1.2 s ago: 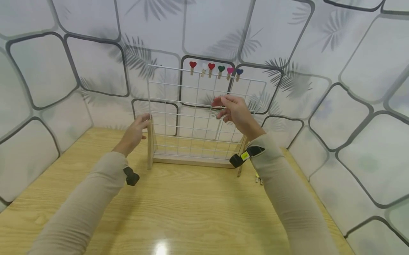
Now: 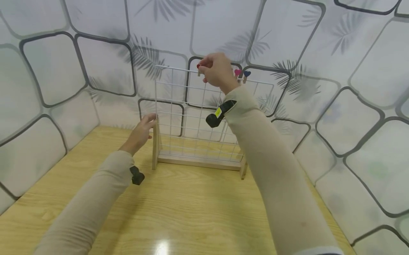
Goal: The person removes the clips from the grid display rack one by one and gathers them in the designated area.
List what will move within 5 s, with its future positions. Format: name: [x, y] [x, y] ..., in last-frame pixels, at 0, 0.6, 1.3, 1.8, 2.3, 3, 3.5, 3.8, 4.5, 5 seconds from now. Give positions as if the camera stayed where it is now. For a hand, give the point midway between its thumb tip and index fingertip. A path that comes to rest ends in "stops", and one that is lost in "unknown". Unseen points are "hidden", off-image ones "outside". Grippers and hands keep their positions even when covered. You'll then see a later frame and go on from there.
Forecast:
red heart clip: [199, 69] [212, 83] [241, 127] [260, 148] [278, 169] [281, 181] [282, 183] [281, 182] [281, 182] hidden
right hand: [199, 68] [211, 81] [240, 126] [259, 145] [276, 166] [280, 181] [279, 183] [283, 178] [260, 138] [237, 112]

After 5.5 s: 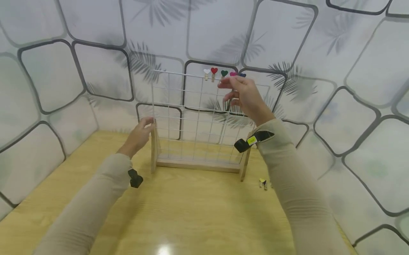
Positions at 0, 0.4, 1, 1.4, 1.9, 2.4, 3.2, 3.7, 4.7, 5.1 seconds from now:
white heart clip: [206, 74] [206, 74] [206, 74] [207, 76] [206, 71] [215, 92] [254, 146] [273, 167] [285, 186] [286, 187]
right hand: [224, 80] [213, 62] [207, 66] [205, 71] [206, 66] [215, 89] [254, 141] [274, 163] [287, 184] [288, 177]

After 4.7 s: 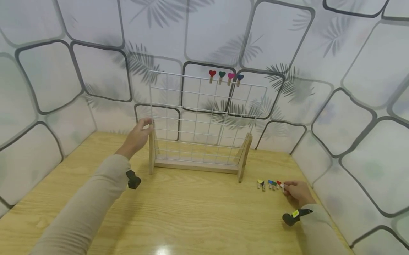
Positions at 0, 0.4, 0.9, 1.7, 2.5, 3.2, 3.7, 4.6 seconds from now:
red heart clip: [212, 76] [212, 76] [212, 76] [212, 76] [212, 76] [212, 76] [218, 83] [246, 139]
right hand: [285, 185] [286, 178] [279, 156] [252, 114] [222, 66] [211, 74] [218, 80] [246, 136]

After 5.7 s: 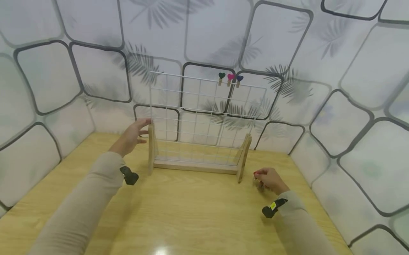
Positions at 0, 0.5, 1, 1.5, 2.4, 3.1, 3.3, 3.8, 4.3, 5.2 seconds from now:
green heart clip: [221, 78] [221, 78] [221, 78] [221, 78] [221, 78] [219, 74] [223, 87] [249, 117] [274, 152] [288, 189]
right hand: [255, 174] [253, 179] [254, 156] [243, 124] [223, 68] [220, 71] [224, 84] [248, 114] [272, 150] [287, 187]

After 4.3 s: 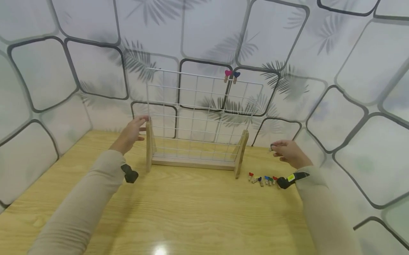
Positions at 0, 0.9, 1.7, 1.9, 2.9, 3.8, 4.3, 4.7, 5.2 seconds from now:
green heart clip: [272, 148] [285, 185] [283, 182] stops
pink heart clip: [228, 75] [228, 75] [228, 75] [228, 75] [226, 75] [239, 96] [254, 146] [257, 172] [254, 188]
right hand: [270, 146] [285, 183] [269, 148] [260, 137] [227, 68] [238, 93] [252, 143] [255, 168] [252, 184]

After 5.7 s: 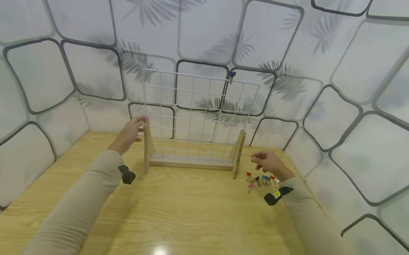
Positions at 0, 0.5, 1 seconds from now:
right hand: [251, 158] [247, 94] [229, 72]

